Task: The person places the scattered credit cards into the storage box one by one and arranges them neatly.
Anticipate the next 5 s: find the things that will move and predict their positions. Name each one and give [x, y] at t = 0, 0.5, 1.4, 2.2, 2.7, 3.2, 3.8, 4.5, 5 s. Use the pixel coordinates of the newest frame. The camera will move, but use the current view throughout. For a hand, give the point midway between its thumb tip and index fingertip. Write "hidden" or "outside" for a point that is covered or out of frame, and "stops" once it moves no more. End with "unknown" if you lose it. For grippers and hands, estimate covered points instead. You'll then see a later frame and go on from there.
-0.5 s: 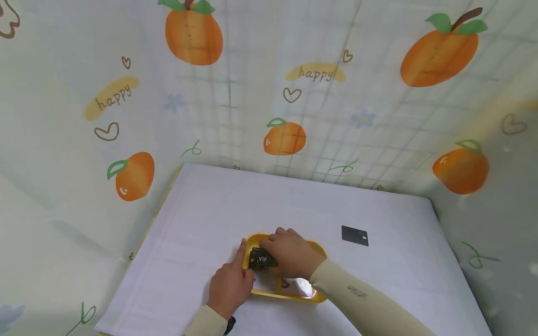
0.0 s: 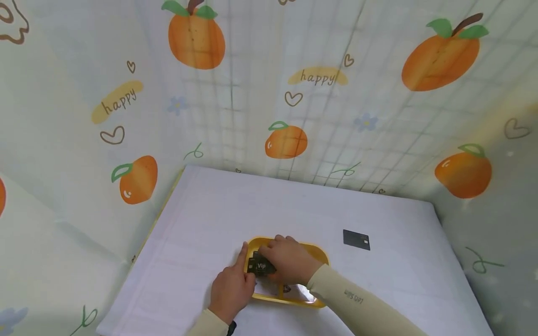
plain black card: [356, 240] [356, 240] [356, 240] [358, 241] [357, 240] [357, 244] [365, 262] [365, 266] [325, 257]
right hand: [282, 261] [288, 260] [375, 267] [374, 242] [374, 241] [377, 244] [385, 261] [387, 268] [350, 260]

